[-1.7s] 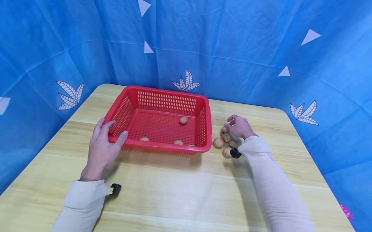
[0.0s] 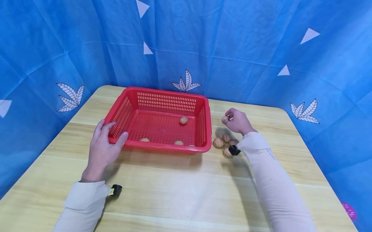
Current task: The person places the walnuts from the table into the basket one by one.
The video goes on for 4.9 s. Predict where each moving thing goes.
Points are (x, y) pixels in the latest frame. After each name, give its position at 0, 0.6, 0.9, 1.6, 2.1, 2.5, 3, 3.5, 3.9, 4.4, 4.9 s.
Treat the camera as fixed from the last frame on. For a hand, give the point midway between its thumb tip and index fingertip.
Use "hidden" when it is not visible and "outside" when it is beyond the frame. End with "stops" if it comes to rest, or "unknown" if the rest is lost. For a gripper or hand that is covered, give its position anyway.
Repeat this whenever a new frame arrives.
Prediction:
brown walnut: (225, 120) (219, 112) (214, 109) (202, 106) (192, 107) (189, 109) (133, 129) stops
right hand: (223, 118) (216, 110) (212, 108) (198, 105) (189, 107) (185, 109) (186, 109) (197, 108) (211, 110) (226, 118) (232, 130)

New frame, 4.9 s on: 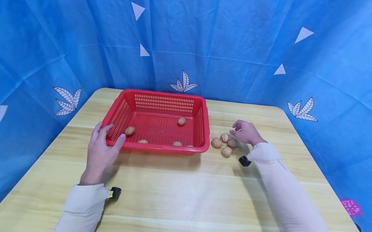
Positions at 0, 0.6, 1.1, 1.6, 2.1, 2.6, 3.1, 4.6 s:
brown walnut: (232, 143) (232, 143) (233, 139) (231, 130) (222, 117) (213, 110) (204, 103) (165, 144)
right hand: (230, 129) (229, 141) (229, 137) (229, 126) (219, 115) (210, 108) (198, 104) (183, 108)

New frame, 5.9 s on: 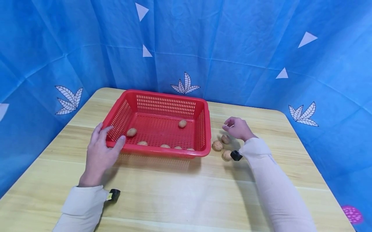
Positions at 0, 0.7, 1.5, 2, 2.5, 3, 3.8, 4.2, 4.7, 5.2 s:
brown walnut: (226, 139) (225, 139) (225, 133) (224, 126) (222, 121) (217, 118) (208, 116) (201, 116) (194, 116) (187, 119)
right hand: (222, 126) (221, 134) (221, 129) (220, 123) (217, 118) (212, 114) (201, 113) (194, 112) (188, 113) (181, 117)

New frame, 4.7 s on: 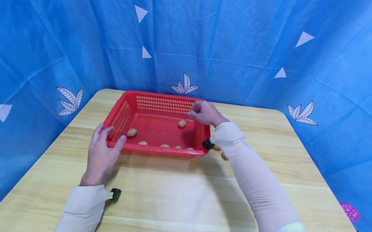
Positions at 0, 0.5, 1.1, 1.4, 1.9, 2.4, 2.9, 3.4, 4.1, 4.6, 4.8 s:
brown walnut: (192, 115) (185, 118) (152, 146) stops
brown walnut: (217, 147) (217, 147) (217, 147) (217, 147) (217, 147) (217, 147) (217, 147) (215, 144) (215, 139) (217, 128) (216, 122)
right hand: (187, 113) (180, 117) (180, 117) (184, 115) (199, 114) (212, 119) (210, 134) (209, 143) (211, 139) (212, 129) (211, 124)

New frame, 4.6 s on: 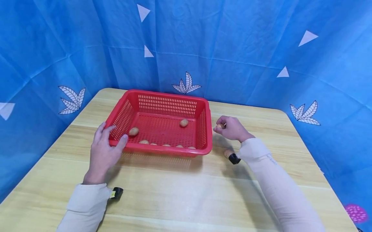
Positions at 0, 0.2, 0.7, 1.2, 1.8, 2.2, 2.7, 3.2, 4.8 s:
brown walnut: (220, 127) (218, 121) (212, 111) (200, 106) (185, 115) (177, 141) stops
brown walnut: (228, 154) (228, 154) (228, 154) (228, 154) (228, 154) (228, 154) (228, 154) (228, 154) (225, 133)
right hand: (214, 129) (213, 123) (206, 112) (192, 107) (180, 110) (182, 108) (198, 112) (216, 126) (220, 134)

